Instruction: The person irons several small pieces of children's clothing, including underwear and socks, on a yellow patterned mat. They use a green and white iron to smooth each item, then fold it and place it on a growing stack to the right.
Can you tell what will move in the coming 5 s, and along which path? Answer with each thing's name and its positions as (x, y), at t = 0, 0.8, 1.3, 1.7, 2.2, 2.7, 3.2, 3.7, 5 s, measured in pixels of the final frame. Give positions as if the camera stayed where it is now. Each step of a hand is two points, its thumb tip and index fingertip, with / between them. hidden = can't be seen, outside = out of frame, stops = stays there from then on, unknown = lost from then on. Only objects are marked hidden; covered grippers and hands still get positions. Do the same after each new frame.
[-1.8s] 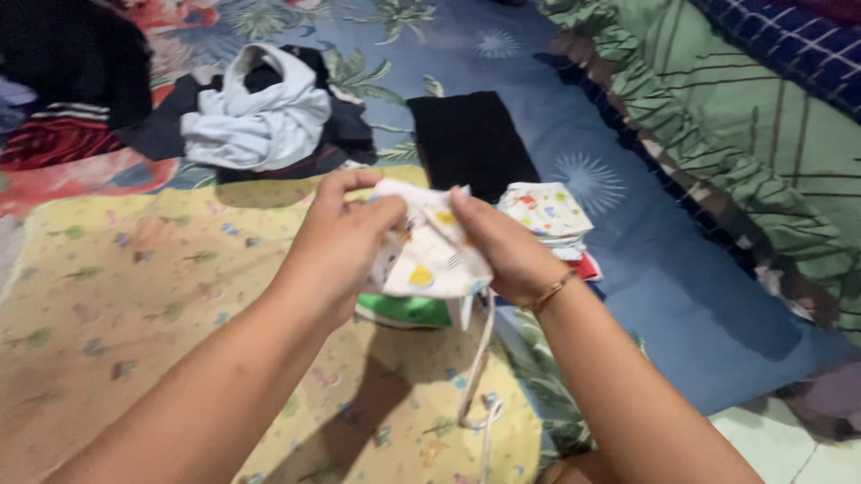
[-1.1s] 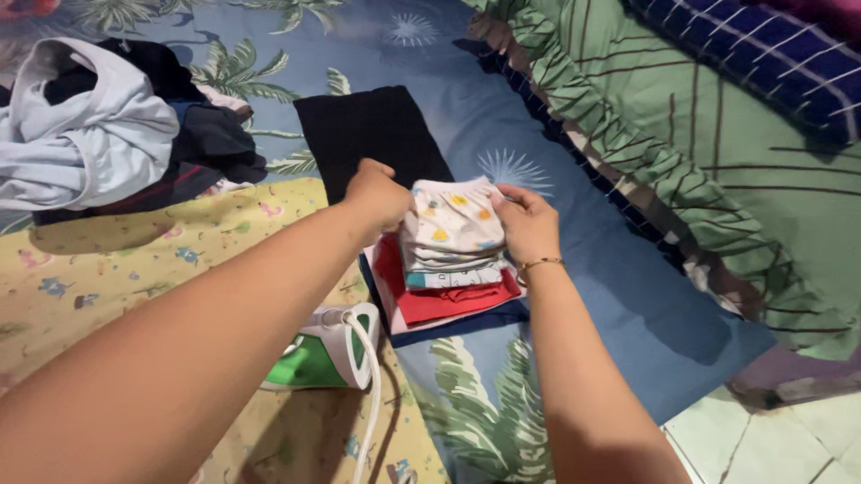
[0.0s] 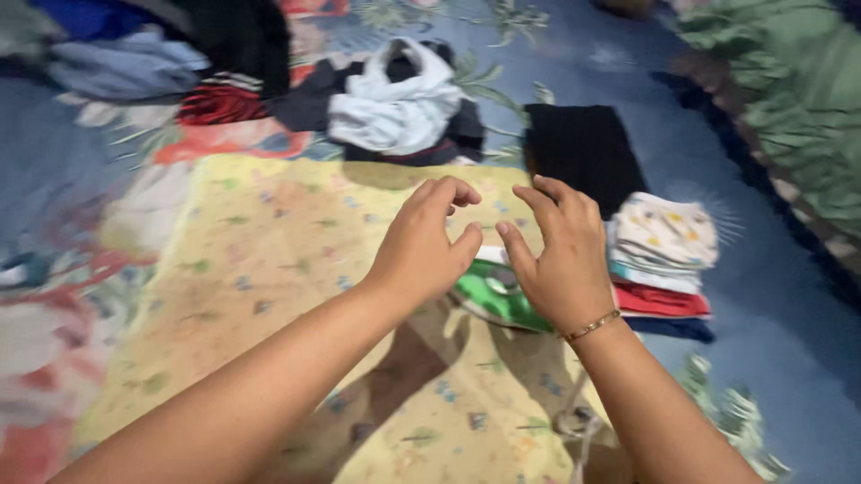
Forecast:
light blue underwear with teal waistband: (22, 273) (22, 273) (86, 261) (95, 262) (236, 276) (341, 283) (350, 294) (373, 339) (355, 232)
left hand: (476, 229)/(470, 201) (74, 264)/(48, 248) (28, 292)/outside (13, 279)/(4, 271) (148, 294)/(125, 228) (281, 277)/(273, 286) (258, 254)/(280, 259) (312, 377)/(310, 368) (238, 274)/(220, 226)
right hand: (502, 230)/(520, 190) (87, 280)/(78, 235) (65, 286)/(56, 246) (72, 294)/(64, 263) (180, 263)/(147, 245) (357, 289)/(368, 263) (419, 308)/(412, 289) (383, 302)/(370, 307) (408, 325)/(445, 250)

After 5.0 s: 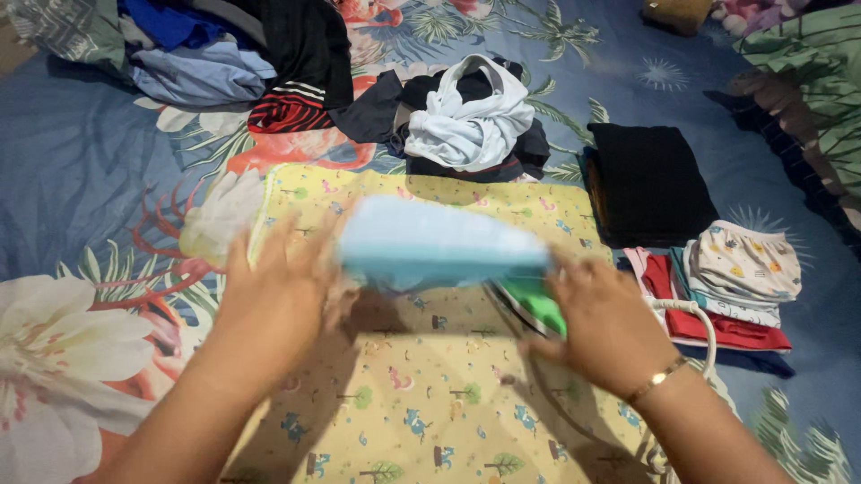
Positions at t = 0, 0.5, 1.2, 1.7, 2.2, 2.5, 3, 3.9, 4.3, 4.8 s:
light blue underwear with teal waistband: (437, 246) (450, 319) (471, 349) (522, 354) (422, 254) (411, 316) (415, 315) (425, 345) (426, 305) (405, 346)
left hand: (347, 289)/(332, 240) (359, 311)/(364, 301) (436, 308)/(458, 283) (423, 346)/(417, 330) (345, 313)/(349, 301) (349, 375)/(343, 363) (360, 351)/(351, 352) (323, 335)/(326, 331) (332, 262)/(335, 244) (317, 409)/(322, 402)
right hand: (507, 345)/(542, 269) (551, 320)/(535, 301) (462, 345)/(471, 280) (591, 247)/(579, 243) (533, 294)/(511, 282) (481, 368)/(473, 346) (499, 334)/(495, 326) (557, 327)/(552, 319) (534, 269)/(531, 254) (498, 400)/(491, 393)

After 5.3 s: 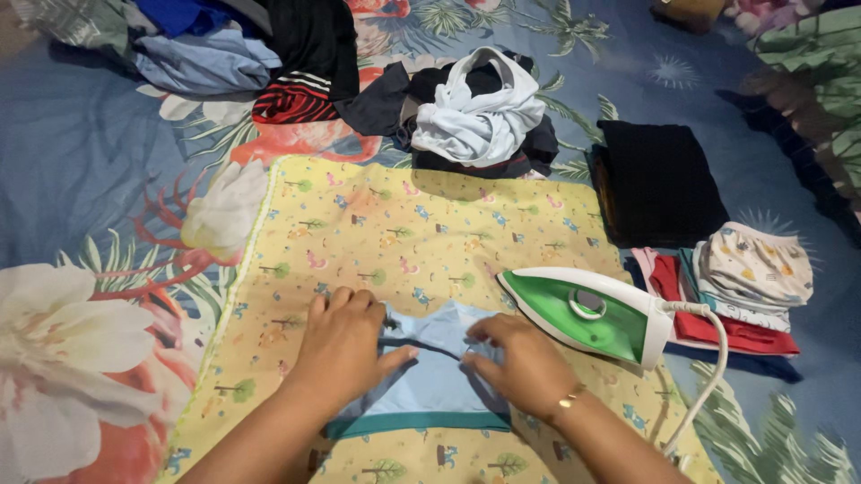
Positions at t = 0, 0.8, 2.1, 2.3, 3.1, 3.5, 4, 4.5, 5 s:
light blue underwear with teal waistband: (424, 374) (421, 367) (416, 370) (416, 370) (353, 381) (347, 387) (360, 401) (365, 340) (418, 365)
green and white iron: (589, 313) (589, 313) (572, 311) (574, 312) (385, 373) (369, 402) (306, 362) (315, 443) (512, 422)
left hand: (410, 356)/(383, 322) (407, 336)/(385, 323) (343, 360)/(306, 331) (351, 386)/(315, 361) (335, 391)/(320, 380) (332, 411)/(307, 403) (328, 424)/(300, 409) (265, 327)/(236, 331) (404, 378)/(401, 356)
right hand: (462, 359)/(470, 339) (466, 324)/(465, 307) (562, 288)/(604, 278) (549, 281)/(600, 283) (379, 330)/(429, 330) (396, 354)/(450, 339) (317, 306)/(366, 301) (332, 415)/(385, 371) (507, 422)/(535, 378)

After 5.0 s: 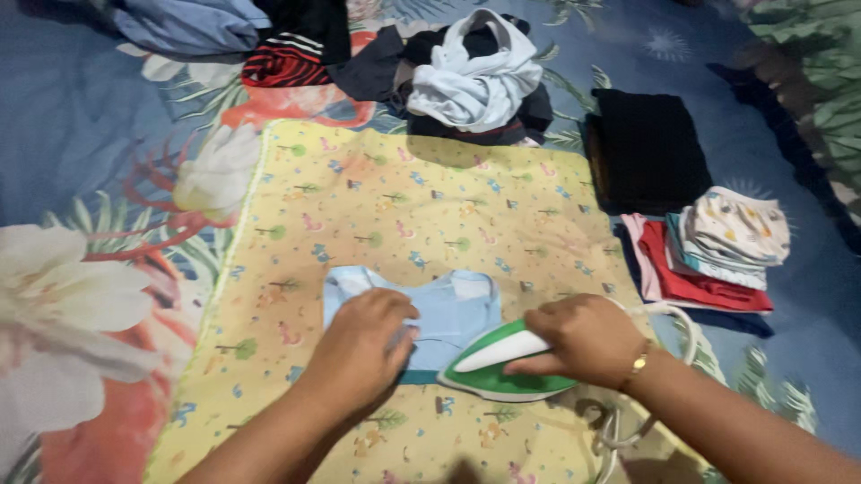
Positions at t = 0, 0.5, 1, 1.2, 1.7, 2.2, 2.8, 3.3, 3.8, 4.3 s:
light blue underwear with teal waistband: (425, 320) (421, 323) (435, 327) (422, 335) (477, 321) (489, 301) (479, 302) (470, 295) (479, 334) (448, 207)
green and white iron: (522, 360) (510, 297) (548, 298) (547, 285) (550, 276) (549, 273) (516, 345) (474, 345) (480, 269) (568, 268)
left hand: (411, 334)/(407, 314) (427, 342)/(400, 287) (398, 322)/(362, 273) (352, 330)/(307, 321) (453, 319)/(431, 291) (520, 325)/(504, 304) (442, 385)/(417, 415) (362, 331)/(341, 332) (456, 331)/(448, 329) (447, 263)/(467, 224)
right hand: (509, 374)/(536, 335) (495, 273)/(540, 280) (522, 264)/(561, 273) (525, 246)/(565, 254) (525, 244)/(565, 249) (528, 241)/(565, 247) (492, 338)/(535, 316) (455, 355)/(490, 318) (458, 259)/(495, 244) (543, 247)/(583, 244)

